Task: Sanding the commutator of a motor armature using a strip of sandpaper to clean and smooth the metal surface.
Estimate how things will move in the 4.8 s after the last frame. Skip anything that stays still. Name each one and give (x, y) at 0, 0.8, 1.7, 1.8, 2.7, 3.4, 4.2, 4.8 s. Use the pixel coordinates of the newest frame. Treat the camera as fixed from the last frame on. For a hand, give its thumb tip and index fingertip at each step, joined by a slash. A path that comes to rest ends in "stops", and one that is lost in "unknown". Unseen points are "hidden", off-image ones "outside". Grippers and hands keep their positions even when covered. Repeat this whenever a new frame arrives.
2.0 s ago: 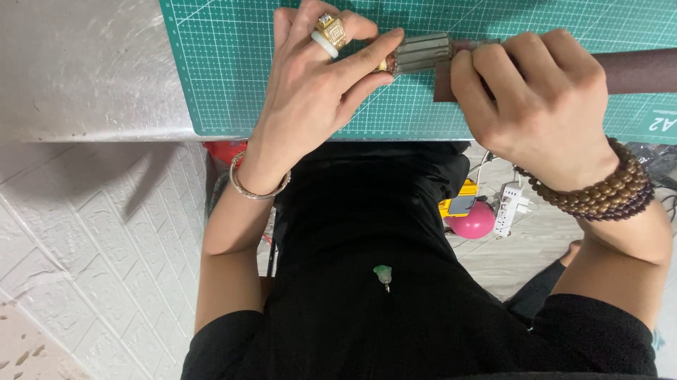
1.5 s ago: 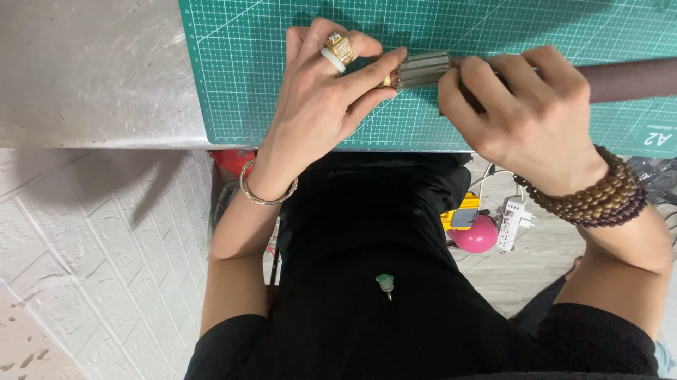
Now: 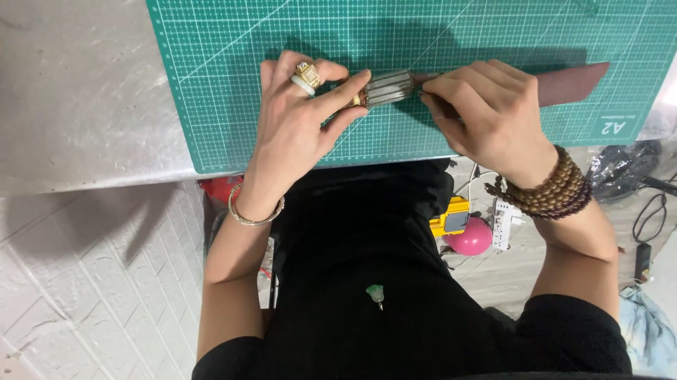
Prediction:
motor armature: (388, 88) (390, 89) (388, 88) (389, 89) (390, 94) (389, 96) (384, 106) (387, 97)
brown sandpaper strip: (546, 89) (527, 96) (518, 86) (517, 84) (535, 83) (529, 94) (507, 180) (468, 199)
left hand: (369, 108)/(367, 78) (369, 105)/(370, 78) (369, 106)/(368, 77) (369, 105)/(368, 77) (371, 108)/(369, 85) (372, 110)/(372, 86) (378, 123)/(370, 98) (368, 124)/(364, 92)
right hand: (424, 91)/(432, 90) (412, 92)/(408, 98) (411, 87)/(406, 94) (412, 88)/(406, 94) (418, 88)/(413, 93) (429, 78)/(437, 119) (398, 97)/(411, 107) (379, 114)/(390, 127)

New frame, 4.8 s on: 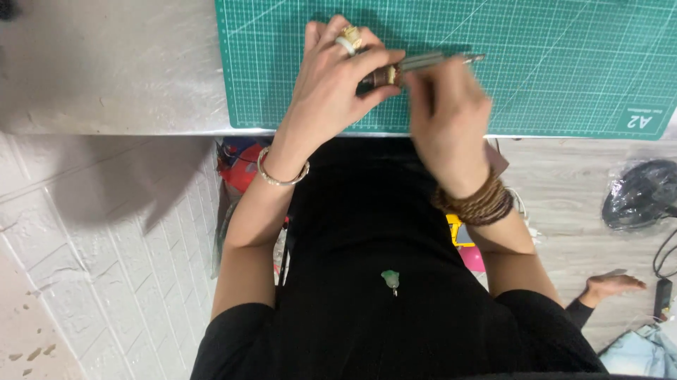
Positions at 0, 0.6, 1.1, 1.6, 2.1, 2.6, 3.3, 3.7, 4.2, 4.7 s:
motor armature: (420, 62) (423, 78) (425, 91) (425, 94) (418, 90) (420, 90) (424, 90) (425, 87) (424, 100) (430, 103)
brown sandpaper strip: (495, 160) (527, 111) (566, 146) (568, 92) (541, 100) (540, 101) (532, 124) (536, 120) (569, 105) (569, 104)
left hand: (399, 91)/(399, 55) (408, 99)/(408, 67) (402, 103)/(397, 82) (402, 103)/(398, 86) (403, 105)/(397, 90) (400, 106)/(395, 86) (400, 105)/(396, 89) (401, 104)/(398, 85) (401, 113)/(396, 99) (408, 111)/(409, 90)
right hand: (413, 73)/(422, 86) (503, 94)/(515, 104) (465, 111)/(476, 113) (452, 84)/(454, 97) (435, 84)/(433, 107) (420, 91)/(424, 100) (419, 100)/(416, 109) (411, 101)/(414, 107) (464, 97)/(461, 101) (460, 95)/(463, 100)

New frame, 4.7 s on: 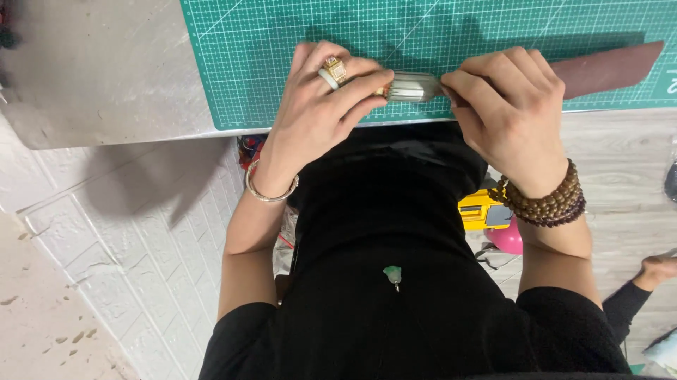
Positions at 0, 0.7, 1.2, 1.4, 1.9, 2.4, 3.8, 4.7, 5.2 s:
motor armature: (413, 88) (411, 88) (407, 91) (406, 93) (409, 96) (406, 92) (391, 86) (409, 94) (411, 94)
brown sandpaper strip: (572, 77) (567, 84) (561, 92) (560, 91) (563, 102) (567, 110) (545, 88) (594, 133) (495, 71)
right hand: (445, 76)/(449, 81) (442, 77)/(442, 82) (438, 84)/(439, 94) (440, 83)/(438, 94) (440, 90)/(441, 101) (427, 101)/(423, 117) (399, 93)/(407, 101) (451, 88)/(477, 31) (493, 78)/(508, 6)

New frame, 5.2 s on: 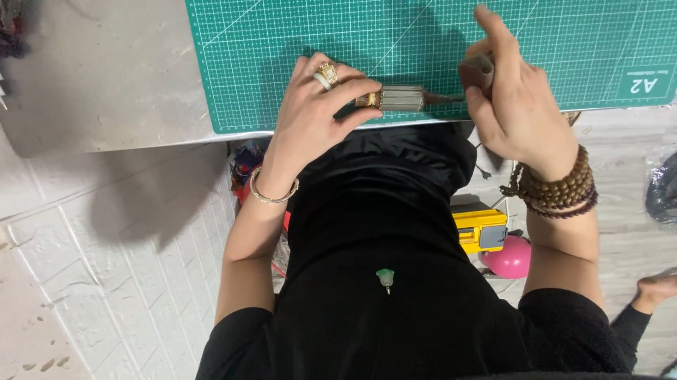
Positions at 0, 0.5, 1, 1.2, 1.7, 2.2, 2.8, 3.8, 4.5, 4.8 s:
motor armature: (402, 98) (406, 105) (411, 116) (411, 116) (382, 103) (368, 103) (381, 107) (394, 108) (387, 96) (367, 94)
brown sandpaper strip: (477, 76) (475, 110) (471, 103) (494, 81) (526, 123) (512, 111) (531, 102) (542, 108) (541, 99) (517, 86)
left hand: (384, 113)/(377, 86) (453, 95)/(458, 78) (450, 87)/(444, 79) (409, 98)/(402, 46) (381, 111)/(377, 85) (379, 109)/(377, 87) (382, 111)/(374, 88) (386, 117)/(380, 89) (379, 104)/(370, 80) (374, 98)/(366, 79)
right hand: (475, 84)/(483, 18) (460, 115)/(470, 10) (451, 110)/(438, 94) (460, 89)/(451, 51) (403, 126)/(391, 94) (389, 114)/(381, 92) (405, 118)/(391, 95) (428, 112)/(416, 98) (415, 108)/(403, 94) (396, 97)/(375, 88)

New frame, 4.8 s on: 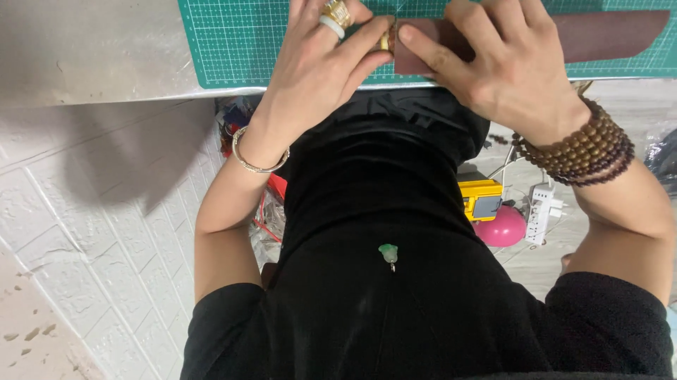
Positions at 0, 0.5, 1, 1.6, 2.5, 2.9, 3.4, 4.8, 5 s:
motor armature: (389, 38) (404, 42) (429, 46) (431, 33) (425, 34) (421, 32) (421, 30) (436, 39) (432, 40)
brown sandpaper strip: (572, 37) (595, 30) (560, 38) (652, 67) (553, 108) (488, 66) (539, 101) (642, 56) (644, 36)
left hand: (391, 47)/(383, 22) (389, 47)/(382, 23) (397, 63)/(389, 30) (393, 44)/(390, 13) (418, 64)/(405, 21) (419, 61)/(404, 20) (414, 61)/(403, 19) (417, 59)/(410, 22) (417, 59)/(409, 23)
right hand: (416, 47)/(394, 34) (429, 48)/(417, 29) (515, 26)/(515, 2) (471, 46)/(499, 42) (478, 39)/(468, 3) (454, 54)/(452, 17) (445, 53)/(438, 23) (461, 33)/(479, 35) (464, 20)/(481, 41)

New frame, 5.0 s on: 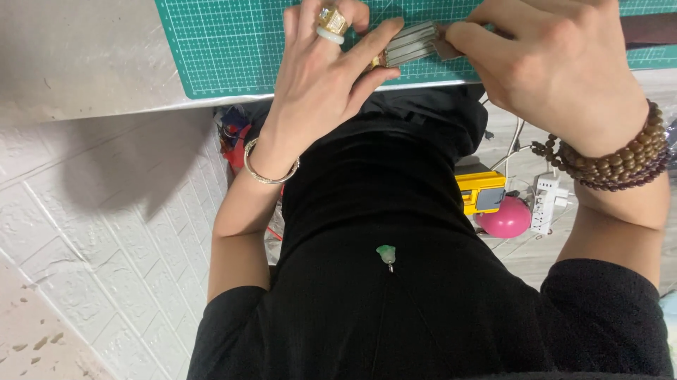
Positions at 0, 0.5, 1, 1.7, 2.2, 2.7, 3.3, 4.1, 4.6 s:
motor armature: (409, 44) (410, 45) (408, 45) (411, 47) (409, 48) (411, 51) (412, 61) (409, 58) (406, 59)
brown sandpaper strip: (637, 31) (626, 22) (600, 27) (611, 22) (605, 30) (658, 90) (623, 88) (652, 65) (589, 59)
left hand: (401, 59)/(391, 24) (401, 59)/(390, 25) (399, 60)/(391, 25) (401, 61)/(392, 26) (403, 62)/(395, 27) (401, 65)/(401, 28) (405, 77)/(398, 35) (383, 72)/(375, 34) (383, 73)/(374, 45)
right hand: (450, 18)/(468, 39) (444, 10)/(474, 48) (421, 47)/(448, 34) (426, 43)/(457, 38) (435, 34)/(459, 45) (498, 20)/(513, 28) (477, 52)/(487, 48) (465, 26)/(485, 42) (415, 51)/(443, 68)

